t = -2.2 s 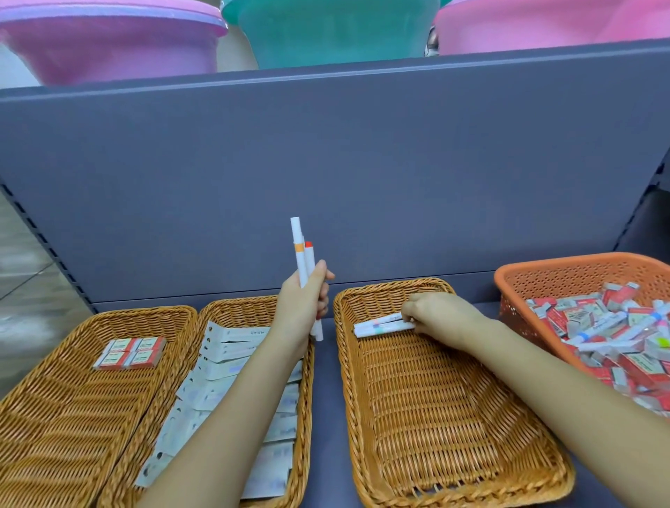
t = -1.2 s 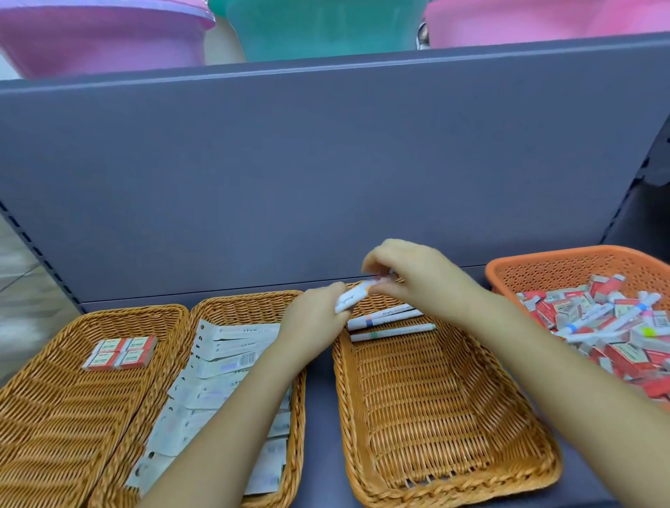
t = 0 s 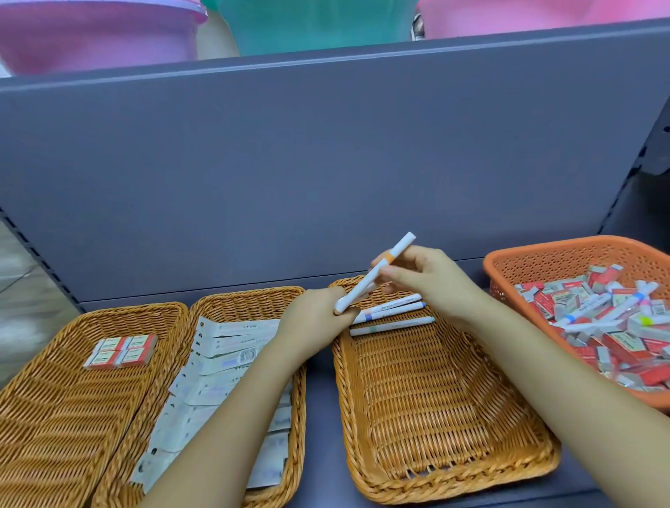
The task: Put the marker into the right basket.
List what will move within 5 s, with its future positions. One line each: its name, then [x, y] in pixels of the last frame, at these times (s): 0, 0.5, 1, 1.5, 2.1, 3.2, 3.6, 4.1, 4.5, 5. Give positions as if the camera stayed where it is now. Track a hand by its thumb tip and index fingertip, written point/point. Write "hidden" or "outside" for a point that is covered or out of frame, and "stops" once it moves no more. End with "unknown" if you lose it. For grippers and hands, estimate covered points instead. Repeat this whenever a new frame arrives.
white marker with orange band: [375, 272] [373, 329] [367, 321] [370, 329] [385, 326] stops
white marker with pink band: hidden [339, 291] [343, 295] [350, 297] [364, 293] [377, 332] [387, 331] stops
white marker with red band: hidden hidden hidden hidden [341, 296] [337, 301] [344, 302] [381, 306] [388, 334] [388, 335]
left hand: [355, 304]/[342, 310] [335, 295]/[325, 306] [337, 298]/[328, 307] [339, 298]/[331, 301] [334, 295]/[328, 298] [334, 295]/[325, 303] [346, 294]/[337, 298] [338, 299]/[328, 301] [344, 299]/[332, 299] [342, 296]/[332, 295]
right hand: [380, 268]/[370, 266] [381, 315]/[374, 310] [377, 318]/[371, 310] [376, 315]/[372, 305] [380, 284]/[379, 283] [393, 323]/[394, 316] [343, 301]/[348, 293] [412, 306]/[416, 301] [418, 327]/[417, 319] [413, 327]/[411, 319]

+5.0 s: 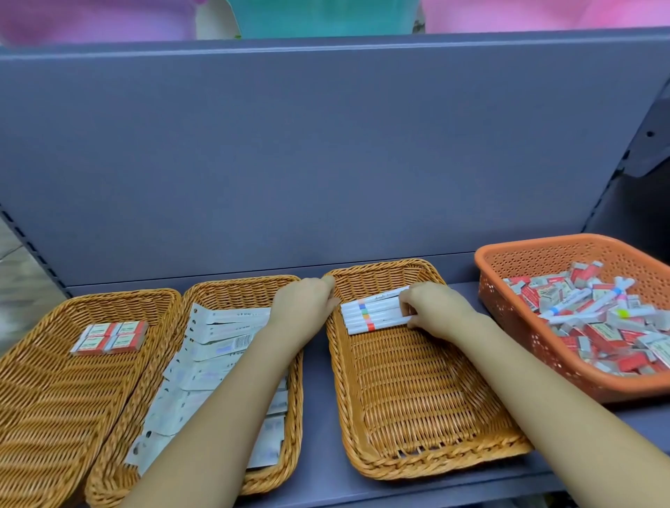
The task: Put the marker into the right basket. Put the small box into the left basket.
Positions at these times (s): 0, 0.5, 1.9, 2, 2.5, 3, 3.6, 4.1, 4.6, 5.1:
small red and white eraser box: hidden hidden hidden hidden [552, 274] [571, 231] [590, 250] [631, 333] [653, 347] [635, 338]
small red and white eraser box: hidden hidden hidden hidden [570, 269] [595, 232] [644, 251] outside outside outside
left hand: [338, 285]/[328, 284] [374, 286]/[362, 275] [525, 306]/[507, 290] [523, 305]/[509, 289] [555, 287]/[543, 265] [558, 237]/[557, 218] [603, 262]/[588, 247] [612, 349]/[624, 322] [645, 350]/[624, 332] [629, 355]/[609, 328]
right hand: [405, 317]/[404, 309] [398, 296]/[395, 283] [556, 296]/[542, 286] [555, 295]/[548, 287] [558, 267]/[569, 264] [584, 238]/[577, 214] [629, 255]/[607, 238] [667, 342]/outside [663, 350]/outside [658, 346]/outside

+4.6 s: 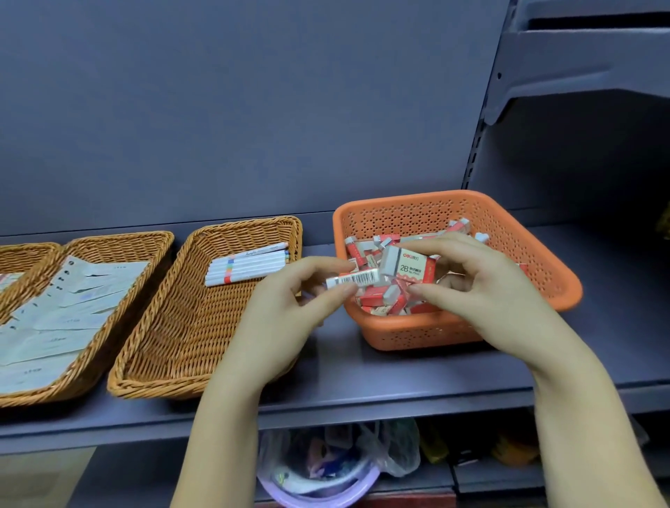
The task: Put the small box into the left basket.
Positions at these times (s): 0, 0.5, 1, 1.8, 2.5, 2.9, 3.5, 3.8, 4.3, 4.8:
small red and white eraser box: [354, 280] [349, 273] [224, 274] outside outside outside outside stops
small red and white eraser box: [409, 266] [401, 262] [280, 264] outside outside outside outside stops
left hand: [360, 284]/[358, 270] [351, 290]/[353, 267] [237, 294]/[239, 254] outside outside outside outside outside outside [22, 249]/[39, 235]
right hand: [404, 289]/[393, 251] [401, 285]/[395, 250] [286, 288]/[265, 253] outside outside outside outside outside outside/[7, 250] [41, 248]/[65, 233]

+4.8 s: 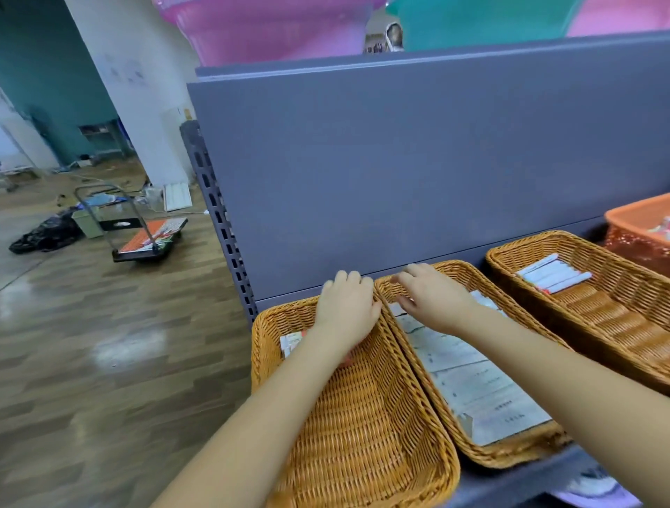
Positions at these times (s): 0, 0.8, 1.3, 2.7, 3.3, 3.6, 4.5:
small red and white eraser box: hidden hidden hidden outside [563, 280] [475, 291] [312, 352]
small red and white eraser box: hidden hidden hidden outside [579, 270] [498, 279] [344, 339]
left hand: [381, 294]/[368, 280] [599, 250]/[569, 241] outside outside/[669, 220] [512, 291]/[497, 267] [435, 303]/[424, 281] [308, 360]/[300, 337]
right hand: [390, 291]/[388, 274] [602, 247]/[598, 238] outside outside [550, 281]/[533, 258] [473, 288]/[454, 266] [341, 345]/[328, 321]

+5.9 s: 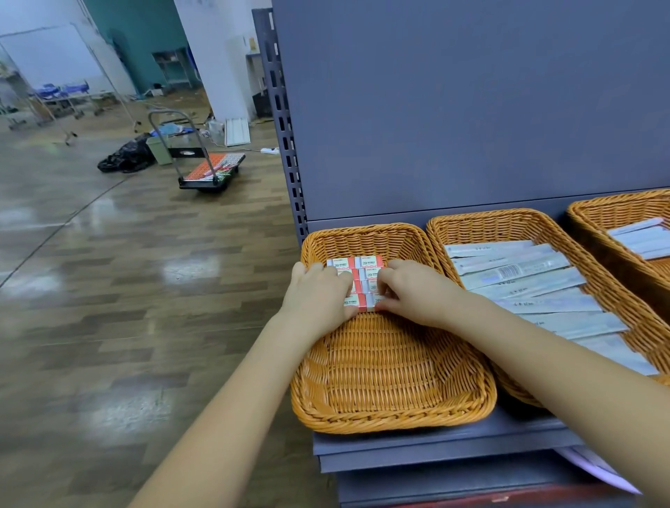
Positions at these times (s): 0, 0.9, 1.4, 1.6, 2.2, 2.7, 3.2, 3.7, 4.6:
left hand: [363, 299]/[349, 278] [630, 239]/[595, 225] outside outside outside outside outside outside outside
right hand: [370, 297]/[377, 283] [652, 236]/[649, 226] outside outside outside outside outside outside outside

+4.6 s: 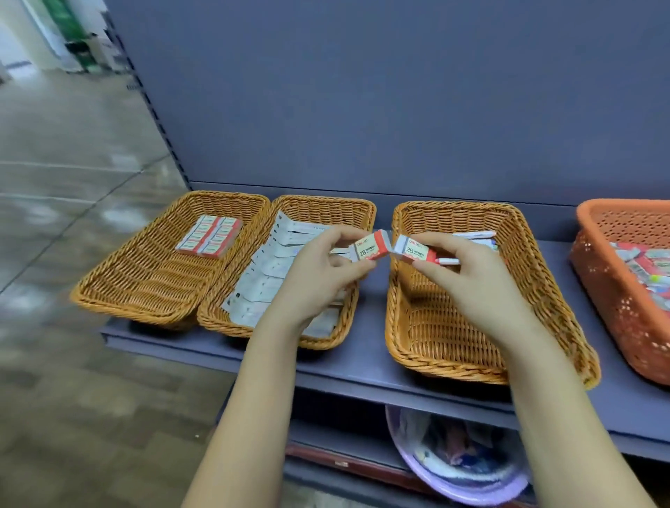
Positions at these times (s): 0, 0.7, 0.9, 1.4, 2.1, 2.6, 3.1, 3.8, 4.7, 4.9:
small red and white eraser box: [371, 247] [197, 248] [182, 245] [180, 246] [177, 257] [178, 256] [177, 257] [177, 257] hidden hidden
small red and white eraser box: [416, 251] [237, 249] [219, 243] [211, 246] [203, 262] [204, 260] [207, 262] [207, 262] hidden hidden
left hand: [372, 264]/[374, 239] [206, 258]/[220, 235] [188, 255]/[202, 233] [186, 253]/[195, 235] [187, 257]/[194, 241] [186, 253]/[193, 240] [204, 225]/[210, 215] [359, 240]/[360, 228] [642, 251]/[627, 240] outside/[662, 279]
right hand: [413, 258]/[404, 235] [232, 253]/[234, 238] [210, 245]/[215, 229] [203, 241]/[210, 226] [203, 255]/[209, 249] [205, 252]/[209, 248] [210, 223]/[223, 219] [381, 250]/[395, 240] outside outside

